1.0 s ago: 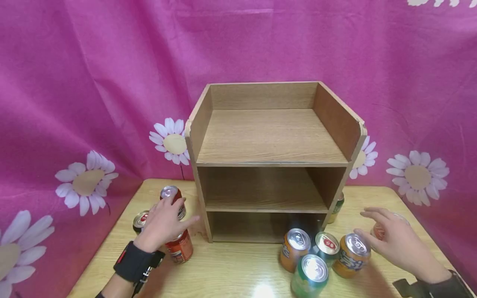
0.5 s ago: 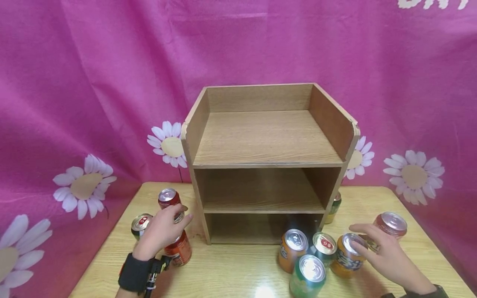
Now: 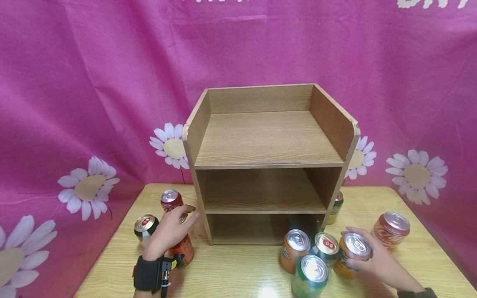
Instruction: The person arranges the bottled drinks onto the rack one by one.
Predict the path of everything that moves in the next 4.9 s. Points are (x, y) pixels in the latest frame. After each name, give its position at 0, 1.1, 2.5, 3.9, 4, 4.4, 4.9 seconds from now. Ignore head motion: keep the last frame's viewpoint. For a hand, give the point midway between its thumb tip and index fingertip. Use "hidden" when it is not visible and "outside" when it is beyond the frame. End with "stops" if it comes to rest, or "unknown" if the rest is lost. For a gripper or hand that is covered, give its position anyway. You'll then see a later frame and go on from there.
orange Fanta can: (352, 254) (352, 253) (357, 215) (313, 136) (308, 136) (300, 132) (293, 131)
right hand: (344, 239) (344, 247) (343, 202) (304, 122) (302, 122) (296, 120) (288, 123)

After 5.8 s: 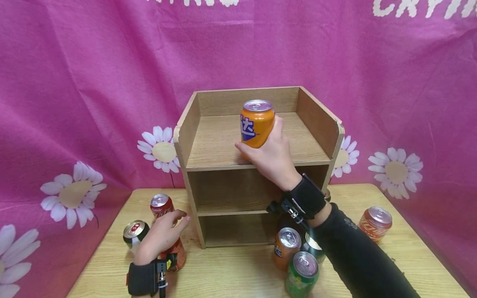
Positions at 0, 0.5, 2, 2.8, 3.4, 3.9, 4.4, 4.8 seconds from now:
orange Fanta can: (256, 130) (242, 130) (217, 129) (212, 129) stops
right hand: (254, 131) (240, 131) (217, 133) (213, 133) stops

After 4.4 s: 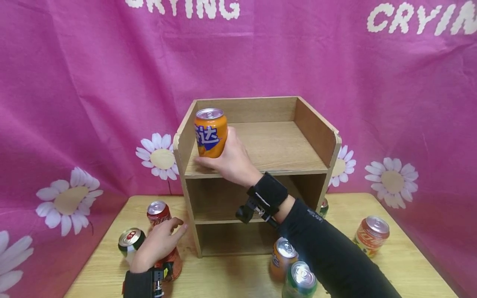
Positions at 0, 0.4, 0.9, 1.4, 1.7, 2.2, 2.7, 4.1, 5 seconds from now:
right hand: (210, 145) (213, 143) (214, 142) (212, 145) (211, 145) (212, 144) (210, 146) (208, 148) (269, 168)

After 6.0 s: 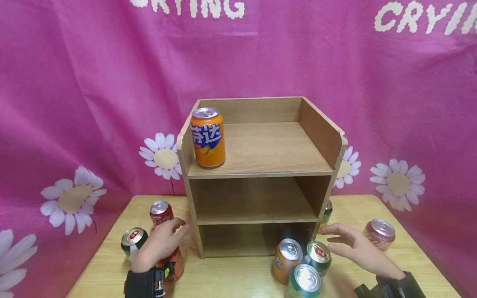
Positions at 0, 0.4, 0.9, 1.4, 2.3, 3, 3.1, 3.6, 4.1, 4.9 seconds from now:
green and white kvass can: (316, 260) (316, 260) (315, 259) (316, 260) (330, 244) (331, 219) (328, 216) (315, 189) (292, 155) (268, 142)
right hand: (324, 232) (321, 237) (312, 253) (307, 259) (322, 239) (319, 211) (317, 208) (303, 182) (282, 146) (263, 136)

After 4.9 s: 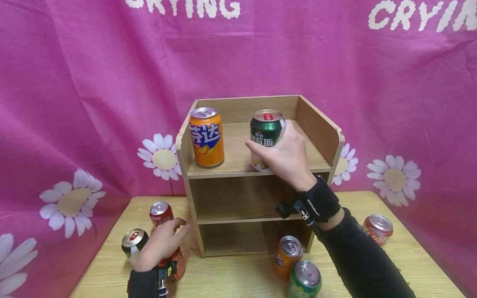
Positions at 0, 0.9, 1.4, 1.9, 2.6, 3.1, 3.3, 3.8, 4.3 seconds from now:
green and white kvass can: (267, 140) (258, 134) (255, 132) (253, 132) stops
right hand: (262, 135) (256, 132) (253, 131) (253, 135) (252, 139) stops

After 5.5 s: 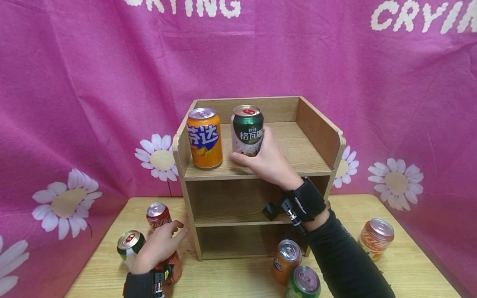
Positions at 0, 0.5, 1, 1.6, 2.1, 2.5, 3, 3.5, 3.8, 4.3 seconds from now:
left hand: (193, 225) (192, 225) (192, 225) (193, 225) (192, 225) (193, 224) (191, 225) (187, 237) (185, 245) (178, 244)
right hand: (247, 142) (245, 142) (245, 144) (247, 143) (247, 144) (245, 143) (278, 153) (318, 204) (330, 235) (330, 249)

